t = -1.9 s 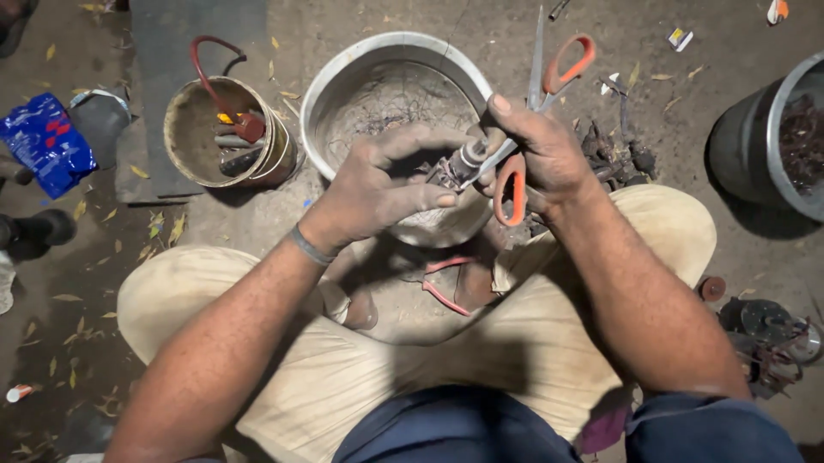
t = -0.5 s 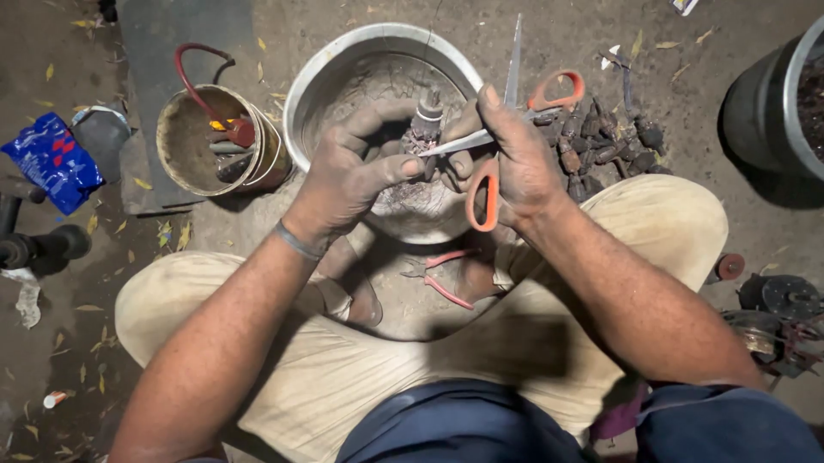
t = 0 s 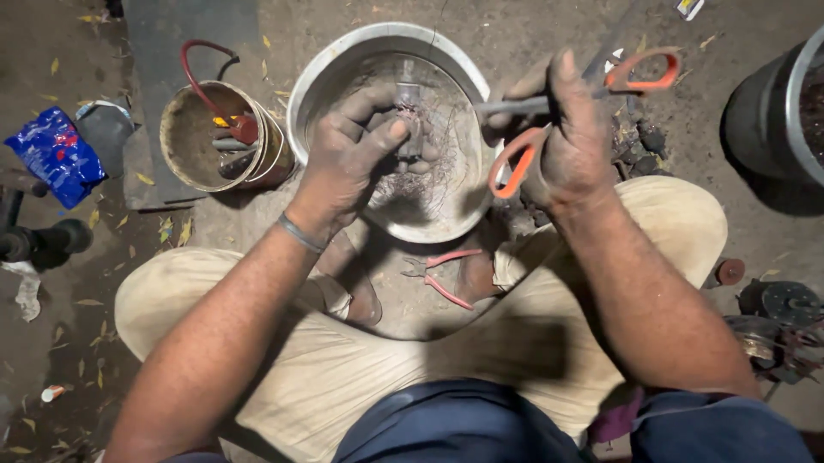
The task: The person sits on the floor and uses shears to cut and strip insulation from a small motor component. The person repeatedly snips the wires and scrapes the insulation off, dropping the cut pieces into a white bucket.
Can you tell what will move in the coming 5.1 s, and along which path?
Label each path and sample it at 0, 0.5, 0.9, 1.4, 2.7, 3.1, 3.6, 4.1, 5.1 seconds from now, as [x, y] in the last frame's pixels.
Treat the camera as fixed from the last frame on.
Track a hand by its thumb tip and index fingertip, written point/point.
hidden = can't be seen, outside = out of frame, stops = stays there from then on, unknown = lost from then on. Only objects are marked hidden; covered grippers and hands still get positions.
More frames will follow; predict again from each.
orange-handled scissors: [577, 100] [499, 112] [514, 125] [566, 101] [583, 84] [506, 101] [532, 104] [565, 85] [523, 103]
small motor armature: [408, 118] [411, 112] [388, 98] [408, 132] [411, 119] [427, 120] [392, 110] [398, 121] [436, 126]
left hand: [405, 125]/[411, 98] [416, 126]/[408, 90] [364, 91]/[392, 75] [397, 132]/[421, 105] [434, 141]/[424, 105] [429, 148]/[424, 106] [400, 111]/[413, 83] [394, 126]/[429, 93] [436, 149]/[430, 98]
right hand: [568, 55]/[519, 92] [431, 142]/[441, 130] [448, 146]/[457, 137] [503, 98]/[511, 88] [521, 83]/[529, 50] [449, 124]/[452, 109] [480, 106]/[481, 100] [509, 84]/[512, 79] [466, 114]/[467, 107]

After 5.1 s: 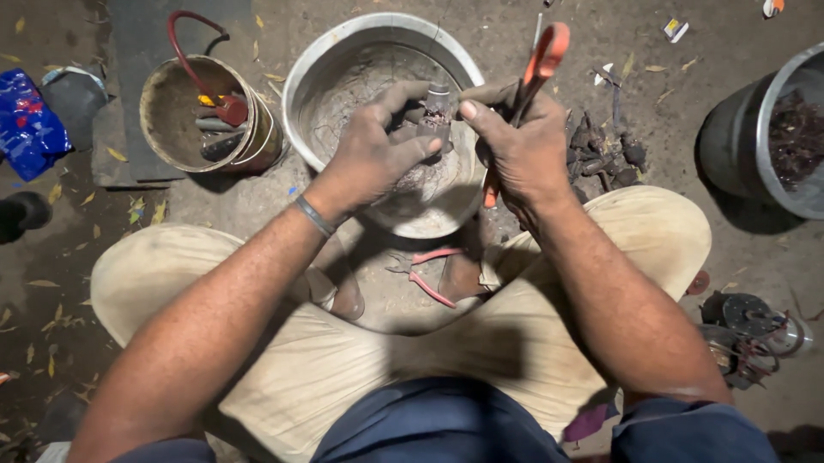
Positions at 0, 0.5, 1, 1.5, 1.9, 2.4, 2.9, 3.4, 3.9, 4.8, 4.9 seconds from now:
orange-handled scissors: [524, 103] [531, 96] [543, 100] [538, 99] [515, 102] [549, 100] [561, 98] [559, 97] [512, 110] [538, 95] [549, 93]
small motor armature: [435, 120] [432, 117] [391, 92] [400, 105] [413, 113] [426, 119] [410, 93] [374, 67] [396, 75] [424, 121] [416, 114]
left hand: [433, 143]/[430, 91] [434, 137]/[426, 91] [383, 91]/[403, 68] [396, 107]/[428, 78] [402, 129]/[437, 93] [432, 137]/[428, 88] [428, 119]/[409, 74] [387, 72]/[377, 48] [391, 82]/[395, 45] [446, 147]/[425, 94] [446, 136]/[415, 90]
right hand: [467, 109]/[469, 103] [469, 104]/[476, 92] [481, 110]/[485, 91] [481, 109]/[486, 67] [459, 111]/[459, 101] [488, 97]/[495, 86] [498, 94]/[506, 87] [504, 92]/[514, 83] [453, 117]/[454, 89] [488, 101]/[487, 99] [498, 99]/[497, 95]

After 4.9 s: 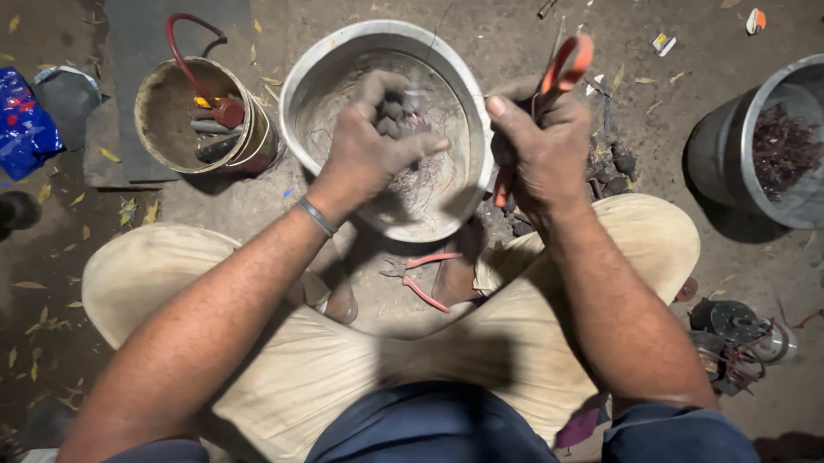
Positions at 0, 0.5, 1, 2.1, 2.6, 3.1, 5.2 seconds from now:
orange-handled scissors: [543, 100] [536, 99] [525, 95] [524, 117] [524, 112] [521, 122] [549, 102]
small motor armature: [413, 118] [388, 79] [386, 69] [384, 82] [382, 80] [394, 85] [340, 69]
left hand: [442, 141]/[412, 95] [407, 88]/[389, 68] [383, 64]/[383, 54] [404, 89]/[380, 67] [392, 81]/[377, 66] [413, 96]/[388, 77] [368, 68]/[350, 64]
right hand: [494, 105]/[493, 101] [492, 105]/[493, 105] [478, 104]/[481, 106] [479, 126]/[480, 126] [474, 125]/[478, 124] [473, 132]/[477, 129] [533, 116]/[558, 96]

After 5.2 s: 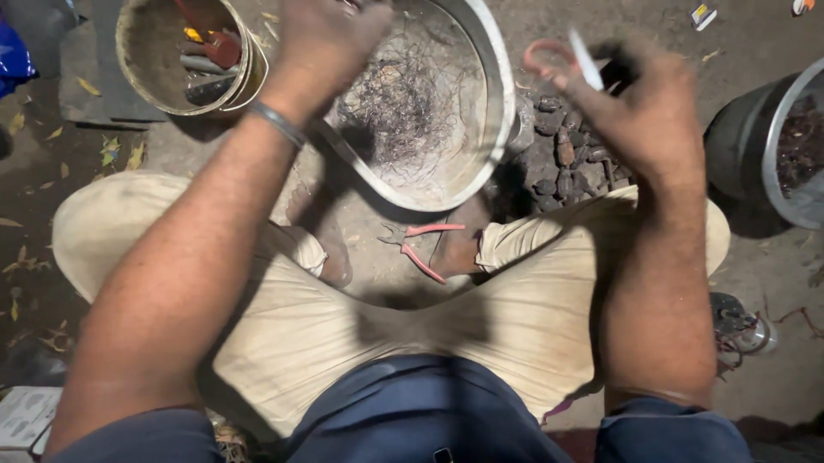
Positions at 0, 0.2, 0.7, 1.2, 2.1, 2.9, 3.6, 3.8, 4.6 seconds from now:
orange-handled scissors: [579, 67] [578, 59] [695, 59] [586, 84] [564, 84] [578, 82] [562, 80] [557, 85] [579, 84]
small motor armature: [350, 6] [388, 25] [419, 48] [447, 63] [445, 56] [449, 60] [446, 56] [441, 44] [447, 59]
left hand: [382, 8]/[362, 2] [416, 28]/[398, 4] [413, 86]/[442, 8] [450, 103]/[465, 19] [457, 99]/[457, 24] [459, 102]/[459, 35] [457, 101]/[461, 31] [436, 61]/[451, 20] [450, 93]/[461, 31]
right hand: [560, 81]/[589, 61] [564, 74]/[593, 60] [656, 35]/[628, 34] [527, 74]/[530, 63] [526, 63]/[516, 54] [546, 52]/[525, 48] [531, 56]/[515, 50] [516, 66]/[499, 62] [548, 42]/[532, 46]

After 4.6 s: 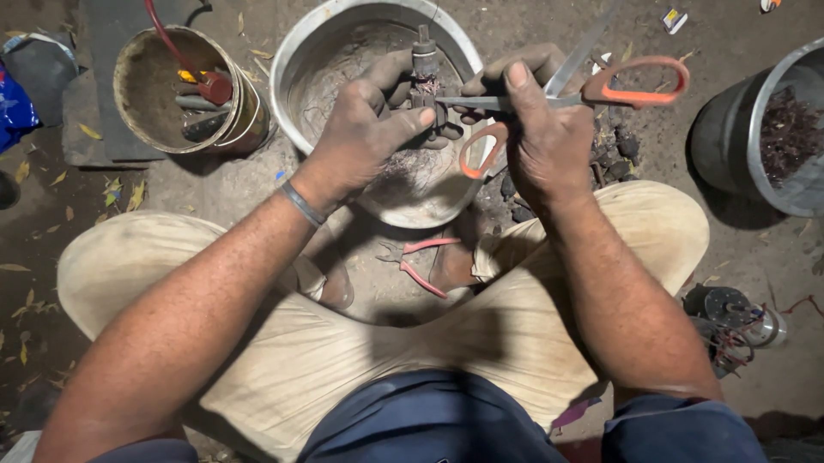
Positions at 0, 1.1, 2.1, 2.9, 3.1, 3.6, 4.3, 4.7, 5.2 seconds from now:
orange-handled scissors: [551, 100] [466, 114] [484, 113] [508, 106] [532, 101] [570, 77] [572, 82] [487, 112] [532, 96]
small motor armature: [425, 85] [401, 69] [407, 82] [431, 114] [411, 106] [360, 48] [382, 81] [413, 94] [361, 39]
left hand: [430, 116]/[437, 58] [410, 82]/[413, 51] [416, 100]/[420, 50] [449, 146]/[433, 95] [450, 130]/[417, 89] [345, 35]/[367, 22] [377, 84]/[399, 46] [422, 121]/[422, 54] [394, 57]/[365, 27]
right hand: [517, 63]/[504, 68] [422, 121]/[433, 118] [460, 114]/[461, 103] [477, 96]/[491, 101] [488, 89]/[497, 86] [527, 75]/[527, 78] [544, 59]/[565, 76] [475, 108]/[487, 101] [503, 84]/[510, 89]

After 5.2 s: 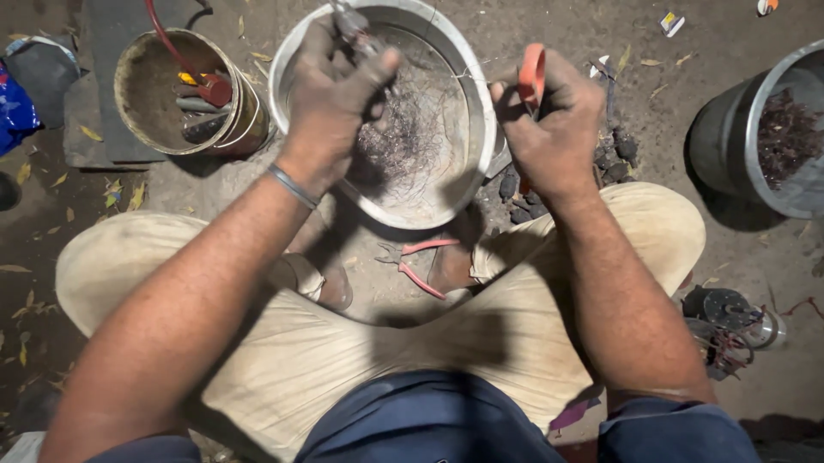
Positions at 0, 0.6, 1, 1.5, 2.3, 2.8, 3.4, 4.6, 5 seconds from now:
orange-handled scissors: [532, 98] [545, 81] [508, 94] [574, 80] [654, 67] [636, 61] [466, 117] [558, 103] [553, 106]
small motor armature: [362, 41] [379, 70] [409, 95] [348, 38] [393, 73] [322, 21] [383, 43] [416, 83] [430, 75]
left hand: [395, 59]/[366, 30] [381, 82]/[398, 35] [422, 117]/[424, 66] [363, 47]/[353, 34] [400, 100]/[384, 54] outside [386, 51]/[369, 28] [405, 116]/[429, 52] [436, 120]/[432, 46]
right hand: [503, 87]/[510, 91] [523, 77]/[518, 47] [475, 81]/[484, 83] [526, 66]/[528, 66] [628, 29]/[627, 47] [607, 33]/[613, 50] [430, 122]/[429, 84] [526, 91]/[514, 83] [511, 105]/[516, 87]

